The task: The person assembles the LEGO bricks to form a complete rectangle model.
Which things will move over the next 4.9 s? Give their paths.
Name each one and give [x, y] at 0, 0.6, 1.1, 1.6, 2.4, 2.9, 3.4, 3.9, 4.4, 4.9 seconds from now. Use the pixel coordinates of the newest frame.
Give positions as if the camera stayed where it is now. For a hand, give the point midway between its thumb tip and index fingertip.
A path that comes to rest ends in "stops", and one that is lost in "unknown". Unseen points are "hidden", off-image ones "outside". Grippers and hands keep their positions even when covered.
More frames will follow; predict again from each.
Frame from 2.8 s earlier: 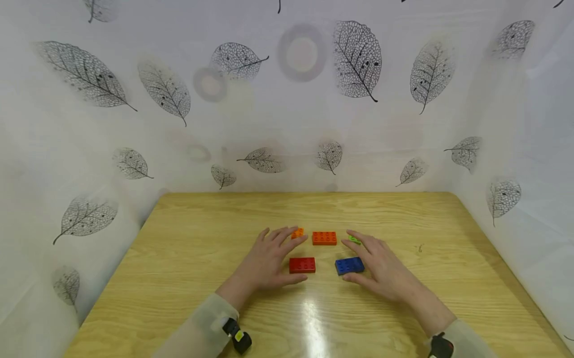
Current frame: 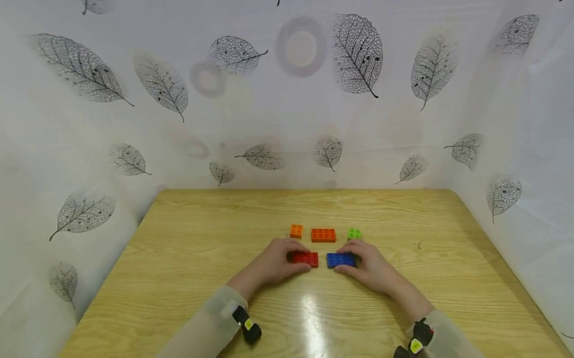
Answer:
long orange brick: [324, 235] [324, 235] [324, 235] [324, 235] [324, 235] [323, 235] [323, 234] [324, 235] [324, 239] [324, 247]
right hand: [334, 262] [331, 262] [329, 262] [331, 256] [327, 230] [322, 233] [322, 236] [322, 236] [322, 242] [322, 251]

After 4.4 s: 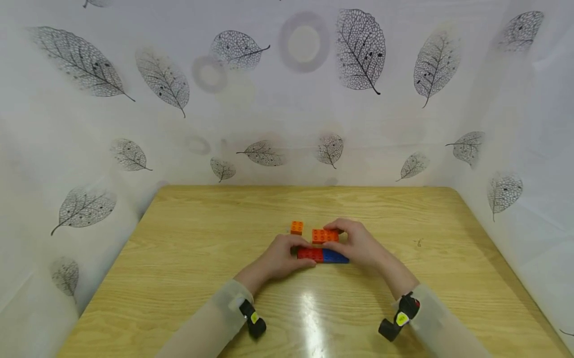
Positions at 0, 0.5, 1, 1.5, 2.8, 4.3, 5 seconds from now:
long orange brick: [325, 236] [325, 244] [324, 250] stops
right hand: [323, 239] [323, 247] [321, 254] [320, 255] [326, 253] [342, 237] [354, 231]

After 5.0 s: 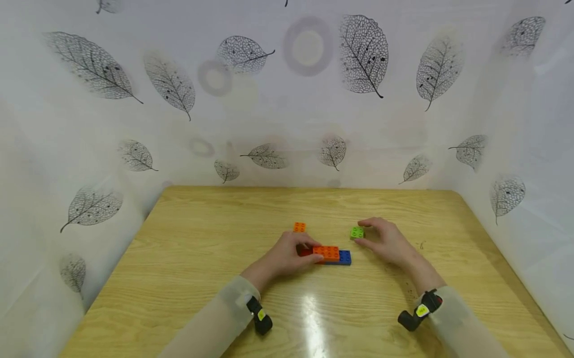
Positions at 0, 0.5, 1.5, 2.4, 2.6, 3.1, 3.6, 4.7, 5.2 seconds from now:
small green brick: [357, 233] [357, 233] [348, 243] [344, 253] stops
left hand: [323, 253] [323, 253] [323, 253] [322, 253] [322, 253] [322, 253] [323, 253] [311, 232] [304, 227]
right hand: [357, 232] [357, 235] [349, 246] [344, 253] stops

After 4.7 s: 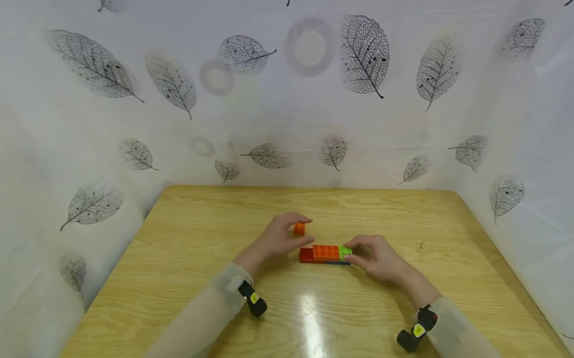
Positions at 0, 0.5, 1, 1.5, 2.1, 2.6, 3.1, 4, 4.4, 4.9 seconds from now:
small orange brick: [300, 229] [300, 229] [299, 227] [300, 225] [305, 228] [307, 241] [307, 247] stops
left hand: [312, 232] [304, 227] [301, 228] [302, 226] [308, 229] [310, 243] [309, 248] [311, 252] stops

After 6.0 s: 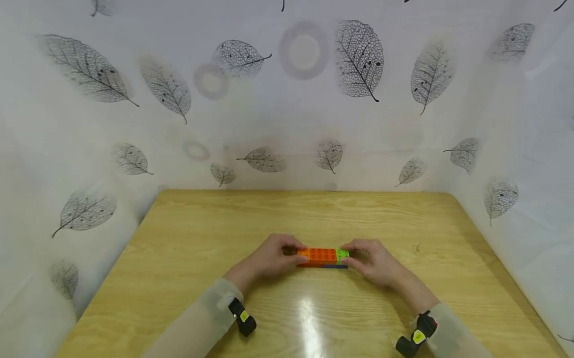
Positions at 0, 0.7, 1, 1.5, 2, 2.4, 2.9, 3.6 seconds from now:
long red brick: [310, 265] [310, 258] [310, 257] [310, 256] [310, 255] [311, 254] stops
long blue brick: [335, 266] [336, 259] [336, 257] [335, 256] [335, 255] [336, 254] stops
long orange brick: [323, 256] [323, 248] [322, 247] [323, 246] [323, 246] [322, 245] [322, 242] [322, 240]
small green brick: [343, 256] [342, 248] [342, 248] [342, 247] [342, 247] [341, 245] stops
small orange brick: [303, 255] [305, 247] [305, 246] [305, 246] [304, 246] [304, 245] [304, 242] [303, 240]
right hand: [340, 258] [338, 252] [337, 254] [337, 253] [337, 252] [336, 251] [336, 248] [335, 246]

